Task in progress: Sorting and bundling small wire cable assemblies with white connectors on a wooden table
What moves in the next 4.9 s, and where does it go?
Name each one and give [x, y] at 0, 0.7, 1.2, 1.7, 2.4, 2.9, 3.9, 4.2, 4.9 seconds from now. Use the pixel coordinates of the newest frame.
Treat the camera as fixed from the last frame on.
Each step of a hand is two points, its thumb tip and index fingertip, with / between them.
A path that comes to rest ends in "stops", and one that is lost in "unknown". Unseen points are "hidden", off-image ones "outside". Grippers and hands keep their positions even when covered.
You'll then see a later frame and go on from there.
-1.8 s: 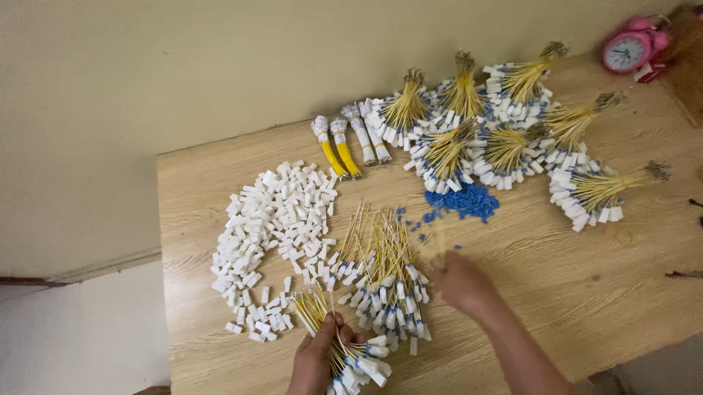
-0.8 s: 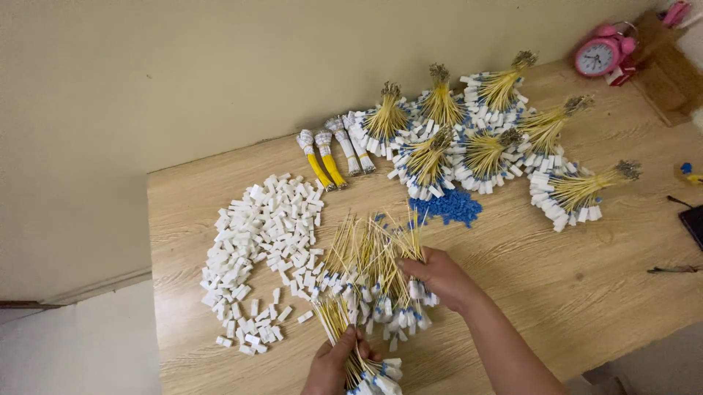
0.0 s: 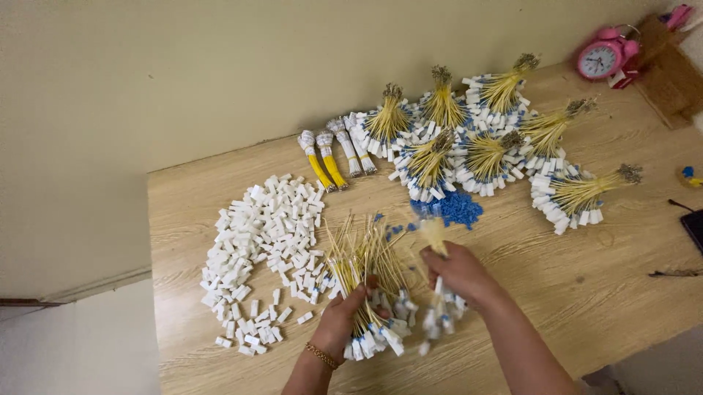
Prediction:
large bundle of yellow wires with white connectors: [364, 313] [395, 330] [400, 341] [401, 339] [394, 346] [395, 350] [391, 316] [423, 281] [396, 285]
small bunch of yellow wires with white connectors: [442, 280] [478, 281] [465, 276] [454, 279] [482, 265] [477, 271] [463, 259] [444, 256] [438, 254]
left hand: [363, 284]/[379, 281] [406, 304]/[428, 302] [407, 312]/[412, 322] [404, 303]/[401, 311] [393, 315]/[411, 320] [396, 320]/[402, 323] [401, 301]/[403, 309] [432, 277]/[436, 255] [409, 277]/[401, 270]
right hand: [425, 251]/[427, 272] [492, 247]/[479, 244] [455, 256]/[449, 244] [456, 268]/[442, 243] [469, 259]/[466, 249] [470, 263]/[462, 265] [477, 232]/[465, 261] [426, 244]/[410, 235] [431, 211]/[416, 233]

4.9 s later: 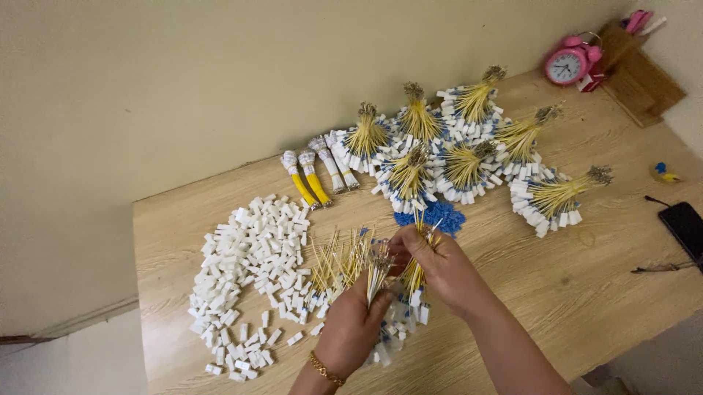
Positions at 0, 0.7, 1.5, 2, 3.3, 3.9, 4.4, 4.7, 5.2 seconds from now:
large bundle of yellow wires with white connectors: [379, 302] [369, 297] [376, 311] [336, 300] [297, 360] [303, 361] [324, 352] [351, 314] [368, 329]
small bunch of yellow wires with white connectors: hidden hidden hidden hidden [374, 294] [388, 284] [397, 265] [394, 257] [429, 251]
left hand: [391, 292]/[383, 286] [390, 283]/[396, 280] [384, 277]/[392, 257] [308, 269]/[321, 271] [289, 330]/[299, 335] [300, 333]/[312, 334] [325, 327]/[333, 320] [358, 276]/[364, 260] [379, 293]/[386, 283]
right hand: [404, 227]/[393, 249] [392, 251]/[377, 246] [364, 278]/[361, 224] [374, 268]/[365, 245] [375, 281]/[385, 290] [363, 276]/[378, 269] [383, 253]/[387, 277] [378, 252]/[367, 260] [423, 222]/[413, 233]

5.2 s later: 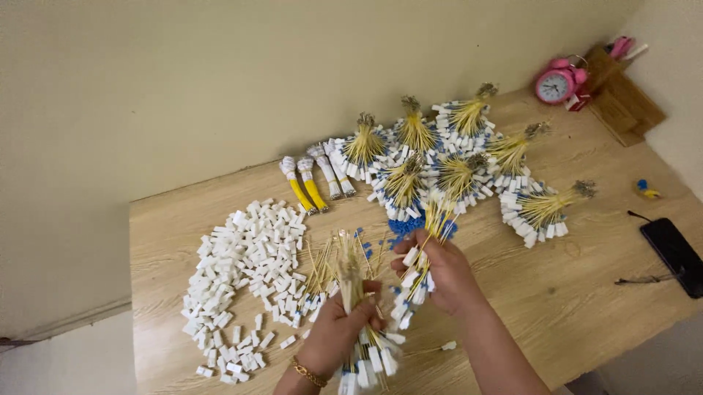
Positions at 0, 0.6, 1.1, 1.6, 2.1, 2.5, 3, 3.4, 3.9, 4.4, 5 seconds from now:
large bundle of yellow wires with white connectors: [362, 332] [379, 334] [374, 332] [361, 336] [361, 342] [362, 343] [368, 344] [372, 341] [378, 312] [334, 318] [307, 331]
small bunch of yellow wires with white connectors: [423, 258] [416, 269] [409, 279] [457, 268] [453, 275] [451, 268] [440, 266] [437, 268] [394, 284] hidden hidden
left hand: [374, 298]/[381, 289] [395, 299]/[390, 312] [393, 304]/[391, 313] [368, 297]/[373, 294] [369, 307]/[374, 305] [373, 310]/[380, 308] [379, 315]/[383, 311] [385, 310]/[392, 306] [392, 312]/[382, 301] [324, 298]/[335, 276] [300, 292]/[315, 295]
right hand: [418, 230]/[408, 240] [403, 255]/[388, 263] [391, 278]/[380, 276] [453, 253]/[438, 261] [443, 259]/[441, 251] [456, 252]/[441, 258] [434, 252]/[429, 255] [434, 249]/[423, 264] [376, 273]/[363, 246] [382, 282]/[370, 254] [325, 377]/[317, 350]

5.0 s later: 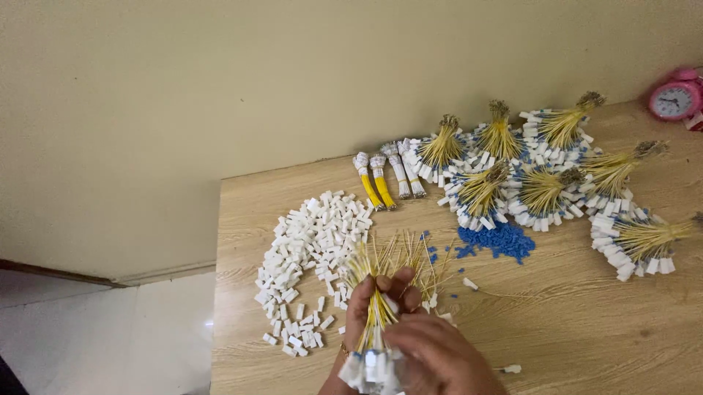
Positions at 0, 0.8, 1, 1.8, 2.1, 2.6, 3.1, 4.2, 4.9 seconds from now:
large bundle of yellow wires with white connectors: [376, 318] [385, 305] [390, 302] [394, 301] [406, 287] [408, 280] [412, 275] stops
left hand: [372, 281]/[387, 286] [376, 265]/[386, 268] [379, 260]/[390, 265] [387, 261]/[400, 263] [403, 245]/[417, 249] [401, 241]/[414, 260] [407, 243]/[424, 266] [385, 237]/[403, 250] [398, 235]/[424, 250]
right hand: [398, 363]/[386, 338] [429, 305]/[418, 304] [440, 303]/[429, 292] [422, 323]/[418, 301] [436, 292]/[433, 284] [441, 295]/[437, 279] [428, 298]/[432, 282] [442, 291]/[436, 283] [433, 292]/[442, 287]

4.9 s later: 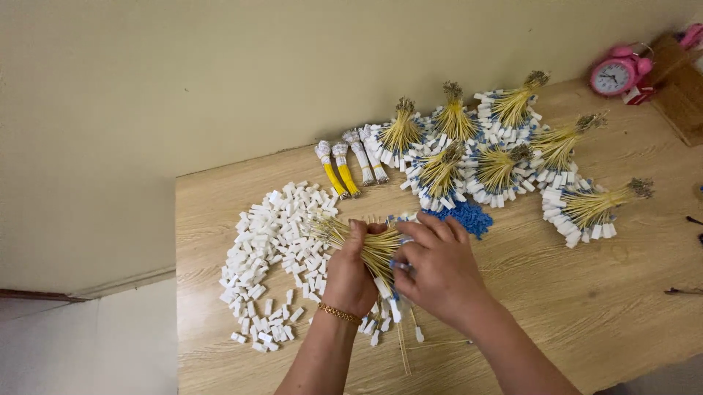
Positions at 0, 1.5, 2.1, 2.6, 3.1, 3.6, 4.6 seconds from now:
large bundle of yellow wires with white connectors: [373, 250] [378, 260] [297, 272] [302, 303] [292, 311] [312, 319] [305, 322]
small bunch of yellow wires with white connectors: hidden hidden hidden hidden [438, 268] [440, 285] [477, 288]
left hand: [357, 217]/[384, 229] [343, 236]/[367, 242] [259, 248]/[290, 241] [272, 276]/[288, 287] [264, 285]/[276, 293] [288, 290]/[301, 300] [283, 291]/[297, 300]
right hand: [394, 269]/[402, 264] [432, 238]/[415, 205] [473, 298]/[486, 312] [468, 337]/[467, 345] [428, 264]/[437, 270] [441, 287]/[428, 281] [477, 294]/[471, 303]

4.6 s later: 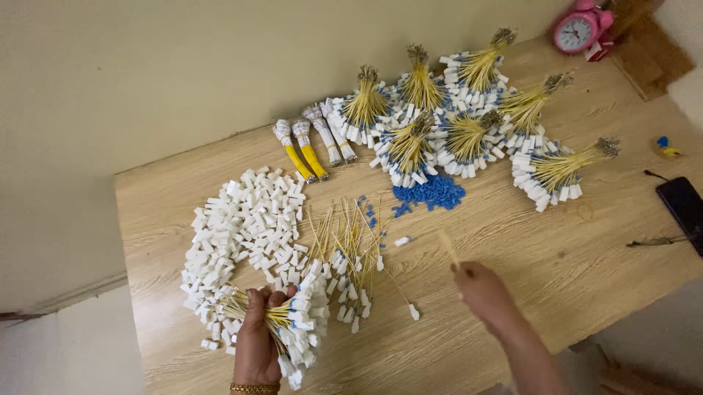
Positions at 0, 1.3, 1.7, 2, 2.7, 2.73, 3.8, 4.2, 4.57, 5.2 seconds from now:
large bundle of yellow wires with white connectors: [280, 318] [327, 364] [328, 375] [323, 385] [324, 390] [321, 391] [298, 381] [300, 393] [303, 392] [393, 374]
small bunch of yellow wires with white connectors: [454, 261] [437, 229] [376, 238] [386, 241] [362, 257] [359, 259] [402, 252] [392, 248] [417, 232] [423, 254]
left hand: [253, 290]/[269, 297] [300, 337]/[311, 342] [297, 353]/[311, 355] [286, 361]/[302, 369] [288, 364]/[304, 369] [286, 364]/[302, 370] [271, 352]/[284, 361] [266, 365]/[284, 366] [271, 365]/[283, 376] [382, 334]/[382, 346]
right hand: [454, 267]/[448, 276] [428, 227]/[424, 233] [362, 249]/[383, 250] [377, 250]/[394, 253] [350, 272]/[377, 270] [345, 272]/[373, 270] [392, 256]/[414, 260] [380, 248]/[388, 254] [408, 233]/[401, 220] [417, 232]/[407, 242]

